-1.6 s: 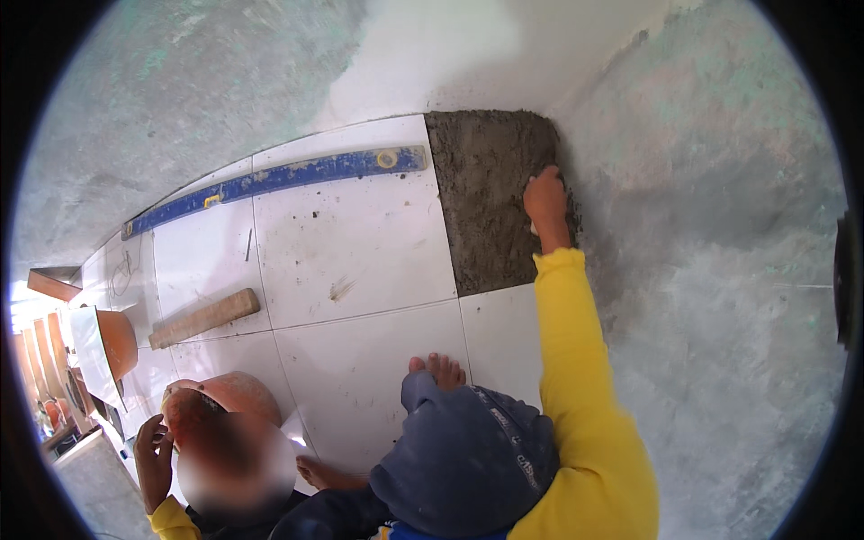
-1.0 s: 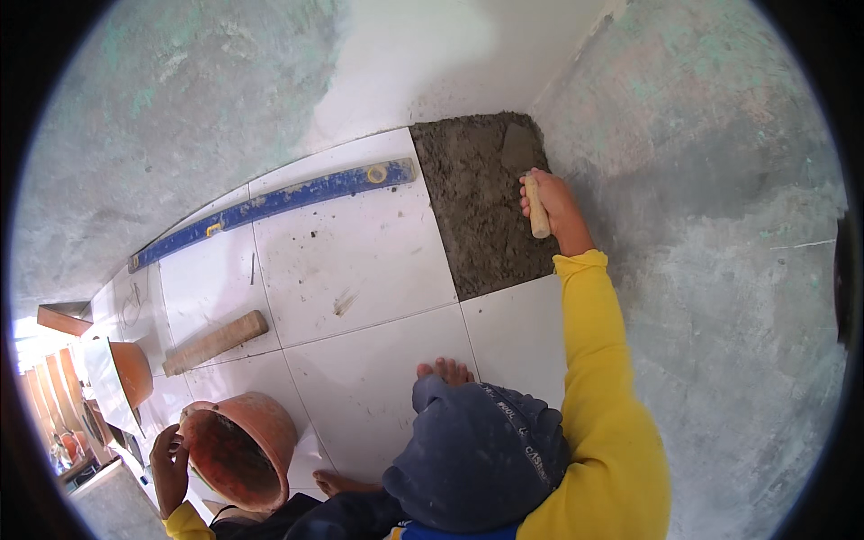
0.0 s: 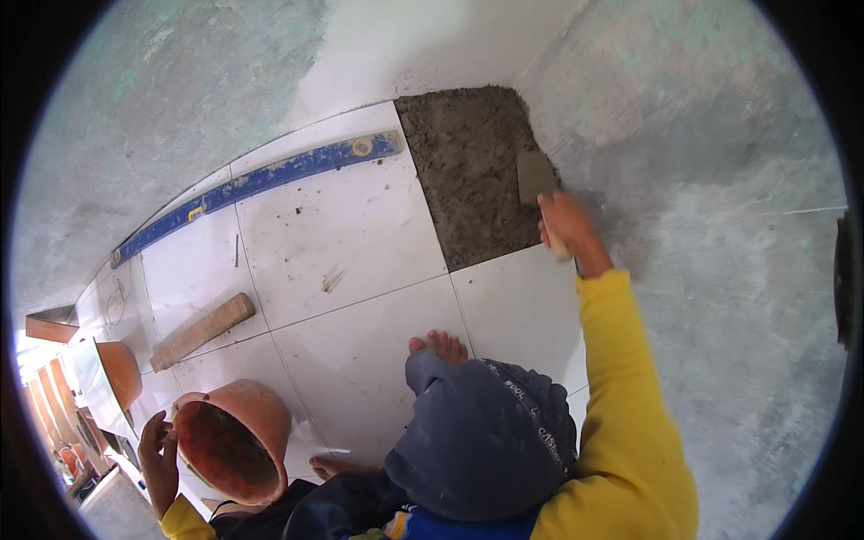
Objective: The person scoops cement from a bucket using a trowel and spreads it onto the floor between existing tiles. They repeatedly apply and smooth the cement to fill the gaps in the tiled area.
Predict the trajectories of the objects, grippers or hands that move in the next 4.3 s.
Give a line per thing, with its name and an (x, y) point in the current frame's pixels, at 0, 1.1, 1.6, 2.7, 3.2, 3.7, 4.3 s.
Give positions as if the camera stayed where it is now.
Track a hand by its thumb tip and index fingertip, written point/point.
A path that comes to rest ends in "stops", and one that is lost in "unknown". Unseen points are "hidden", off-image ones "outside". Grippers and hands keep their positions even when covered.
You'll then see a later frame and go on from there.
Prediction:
wooden-handled trowel: (541, 194) (557, 269) (537, 271) (535, 287) (513, 254) (544, 255) (493, 204)
right hand: (544, 197)/(546, 207) (563, 278)/(558, 290) (538, 288)/(535, 296) (550, 296)/(543, 304) (515, 281)/(525, 277) (535, 267)/(543, 272) (484, 224)/(489, 226)

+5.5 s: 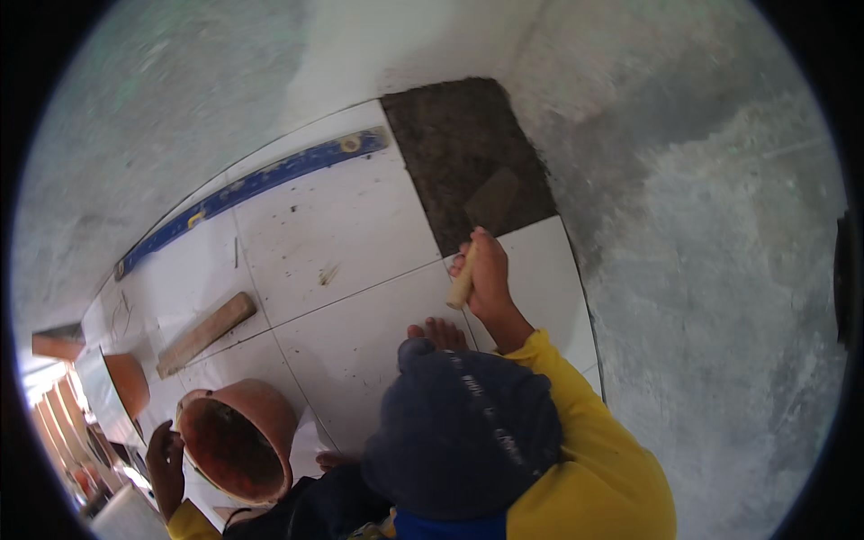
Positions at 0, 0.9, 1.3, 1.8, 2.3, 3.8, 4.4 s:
wooden-handled trowel: (483, 220) (488, 210) (488, 219) (531, 161) (556, 216) (523, 222) (473, 188)
right hand: (481, 234)/(475, 239) (473, 215)/(467, 223) (486, 238)/(485, 247) (538, 148)/(549, 167) (570, 211)/(587, 227) (513, 227)/(499, 238) (476, 199)/(471, 213)

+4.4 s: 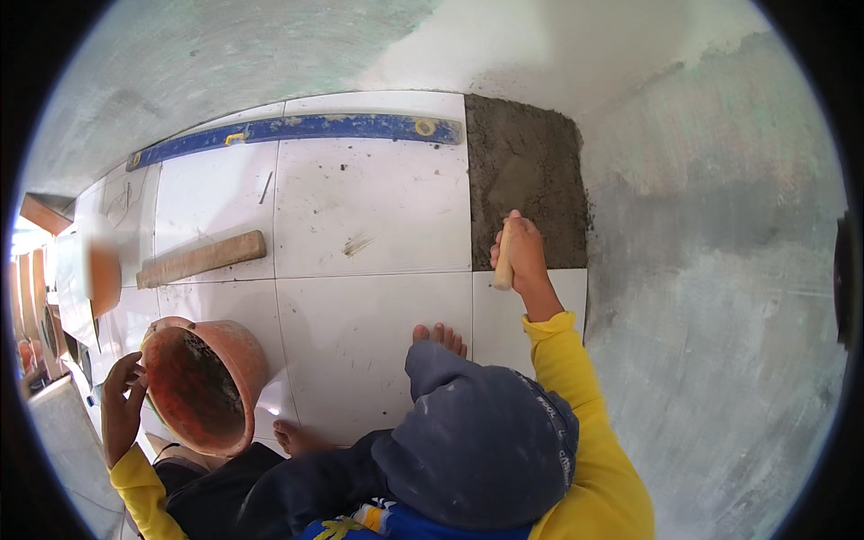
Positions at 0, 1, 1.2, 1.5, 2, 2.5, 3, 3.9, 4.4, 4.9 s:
wooden-handled trowel: (514, 202) (321, 295) stops
wooden plank: (201, 258) (201, 258) (201, 258) (213, 252) (184, 177) (496, 150) (580, 194) (576, 181) (571, 184) (554, 171)
left hand: (142, 381)/(137, 359) (135, 427)/(127, 413) (132, 412)/(123, 397) (160, 324)/(150, 289) (194, 186)/(179, 153) (395, 100)/(373, 63) (148, 300)/(149, 269) (153, 328)/(151, 303) (153, 325)/(152, 300) (157, 332)/(156, 303)
right hand: (513, 214)/(503, 225) (343, 309)/(353, 286) (276, 265)/(272, 237) (252, 256)/(252, 232) (285, 213)/(309, 158) (510, 254)/(533, 241) (572, 236)/(592, 238) (577, 212)/(597, 204) (576, 212)/(596, 203) (566, 211)/(585, 199)

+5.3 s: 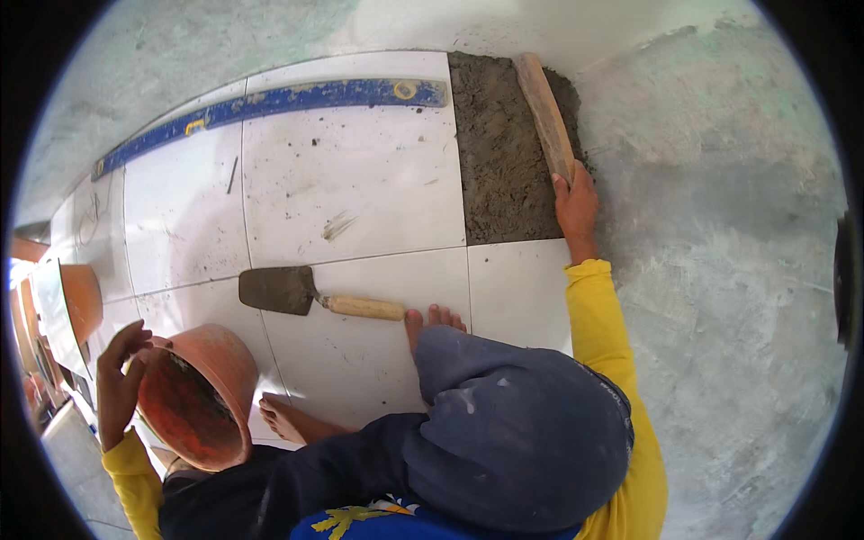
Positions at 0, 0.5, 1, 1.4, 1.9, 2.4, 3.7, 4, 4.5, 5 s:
wooden plank: (552, 132) (585, 147) (560, 138) (536, 130) (572, 151) (551, 136) (565, 140) (530, 131) (541, 132) (546, 140)
right hand: (561, 176)/(580, 164) (574, 182)/(592, 175) (553, 177)/(570, 167) (545, 173)/(565, 161) (569, 175)/(587, 164) (559, 176)/(576, 163) (568, 177)/(585, 164) (541, 173)/(558, 160) (553, 173)/(573, 160) (543, 175)/(565, 162)

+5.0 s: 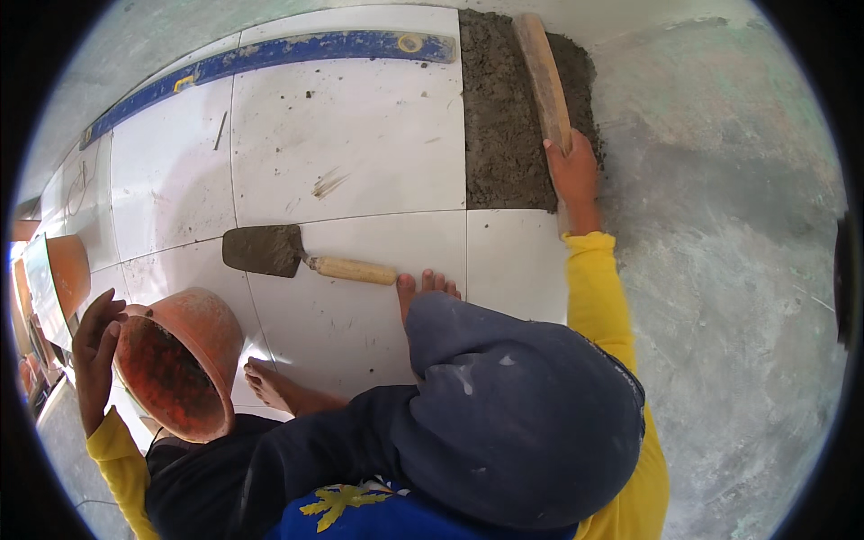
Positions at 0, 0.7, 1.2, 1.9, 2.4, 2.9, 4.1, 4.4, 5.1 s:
wooden-handled trowel: (294, 254) (294, 254) (294, 254) (294, 254) (294, 254) (294, 254) (568, 229) (550, 239) (518, 148)
wooden plank: (552, 105) (539, 97) (536, 92) (530, 92) (564, 91) (279, 160) (232, 174) stops
left hand: (115, 329)/(112, 297) (119, 330)/(113, 296) (118, 333)/(112, 298) (122, 323)/(118, 287) (119, 334)/(112, 300) (114, 334)/(104, 297) (126, 328)/(121, 287) (127, 317)/(123, 275) (126, 331)/(122, 290)
right hand: (547, 140)/(571, 129) (547, 140)/(567, 127) (541, 139)/(559, 124) (543, 139)/(562, 126) (559, 138)/(576, 126) (315, 175)/(313, 143) (552, 263)/(554, 258) (535, 263)/(537, 261) (502, 173)/(503, 181)

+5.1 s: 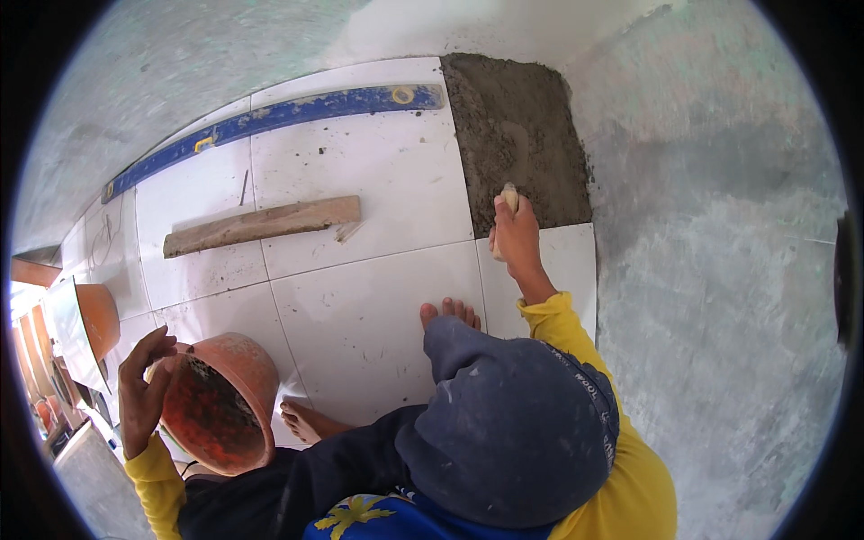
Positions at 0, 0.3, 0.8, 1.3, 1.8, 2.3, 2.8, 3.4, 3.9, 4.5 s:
wooden-handled trowel: (512, 175) (501, 165) (236, 346) (412, 212) (486, 172) (511, 187) (491, 123) (415, 182) (263, 380) (403, 137)
left hand: (166, 365)/(162, 329) (129, 360)/(126, 336) (62, 422)/(55, 393) (75, 389)/(68, 358) (86, 366)/(80, 336) (90, 348)/(85, 318) (95, 337)/(91, 308) (83, 355)/(75, 323) (76, 407)/(64, 373) (83, 376)/(76, 345)
right hand: (501, 201)/(503, 208) (514, 209)/(516, 205) (317, 372)/(277, 336) (435, 240)/(435, 237) (507, 208)/(514, 198) (524, 214)/(532, 202) (502, 147)/(512, 143) (488, 238)/(490, 196) (291, 356)/(300, 362) (432, 156)/(429, 167)

